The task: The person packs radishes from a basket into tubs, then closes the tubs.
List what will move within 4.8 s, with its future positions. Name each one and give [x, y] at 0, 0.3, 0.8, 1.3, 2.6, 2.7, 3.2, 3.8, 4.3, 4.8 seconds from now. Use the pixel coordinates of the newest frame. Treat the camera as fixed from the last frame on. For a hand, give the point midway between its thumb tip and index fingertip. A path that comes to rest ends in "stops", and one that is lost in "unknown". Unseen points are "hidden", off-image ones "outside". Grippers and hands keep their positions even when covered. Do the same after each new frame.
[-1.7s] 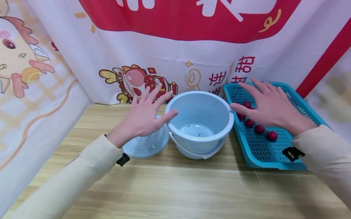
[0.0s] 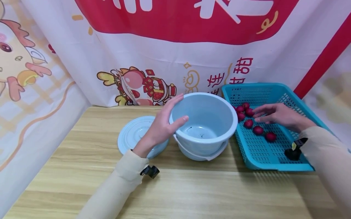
red radish: [248, 124] [248, 124] [248, 124] [248, 124] [249, 109] [247, 106] [229, 93] [204, 103] [198, 107] [198, 110]
right hand: [250, 115] [248, 119] [246, 122] [245, 123] [246, 109] [244, 105] [226, 93] [204, 104] [198, 109] [198, 113]

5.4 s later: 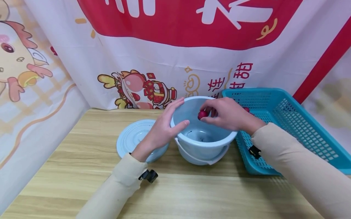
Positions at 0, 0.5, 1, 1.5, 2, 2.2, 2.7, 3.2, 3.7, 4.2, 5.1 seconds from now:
red radish: [203, 114] [198, 129] stops
red radish: [258, 134] [258, 134] [258, 134] [258, 134] [258, 134] [258, 134] [258, 134] [258, 134] [258, 134] [257, 134] [250, 114]
right hand: [199, 117] [198, 116] [199, 116] [210, 109] [234, 104] [244, 107] [257, 113] [254, 122] [253, 130] [253, 132] [247, 112]

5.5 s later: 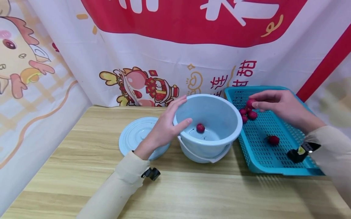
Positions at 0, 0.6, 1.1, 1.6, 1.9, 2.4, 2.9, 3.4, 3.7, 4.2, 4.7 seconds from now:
red radish: [251, 104] [243, 96] [222, 103] [211, 110] [211, 113] [210, 115] [210, 116] [210, 112] [211, 108] [211, 116] [215, 135]
right hand: [248, 101] [240, 94] [218, 101] [207, 110] [206, 113] [205, 115] [205, 116] [206, 112] [207, 108] stops

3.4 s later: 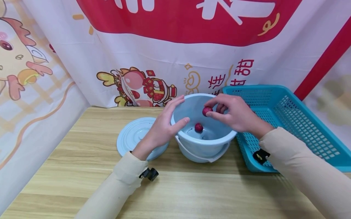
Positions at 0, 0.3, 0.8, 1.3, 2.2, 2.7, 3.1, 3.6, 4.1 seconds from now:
red radish: [207, 111] [208, 107] [208, 115] [212, 135] stops
right hand: [203, 111] [205, 107] [206, 106] [206, 107] [233, 96] [258, 98] [262, 108] [266, 120] [267, 132]

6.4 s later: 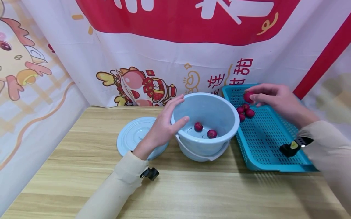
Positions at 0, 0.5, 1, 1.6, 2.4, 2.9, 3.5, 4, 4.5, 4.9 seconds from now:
red radish: [249, 97] [241, 93] [227, 91] [213, 97] [211, 100] [212, 101] [204, 125] hidden hidden hidden
right hand: [245, 94] [237, 90] [224, 88] [208, 96] [207, 101] [207, 101] [208, 103] [209, 101] [236, 89] [244, 93]

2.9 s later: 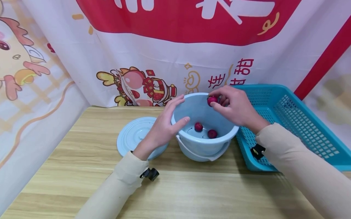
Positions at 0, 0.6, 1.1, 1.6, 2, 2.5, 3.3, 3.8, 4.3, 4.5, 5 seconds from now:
red radish: [212, 101] [205, 125] hidden hidden hidden hidden hidden hidden hidden hidden hidden
right hand: [208, 101] [208, 103] [209, 101] [237, 89] [244, 93] [240, 99] [238, 99] [237, 108] [238, 113] [238, 114] [238, 117]

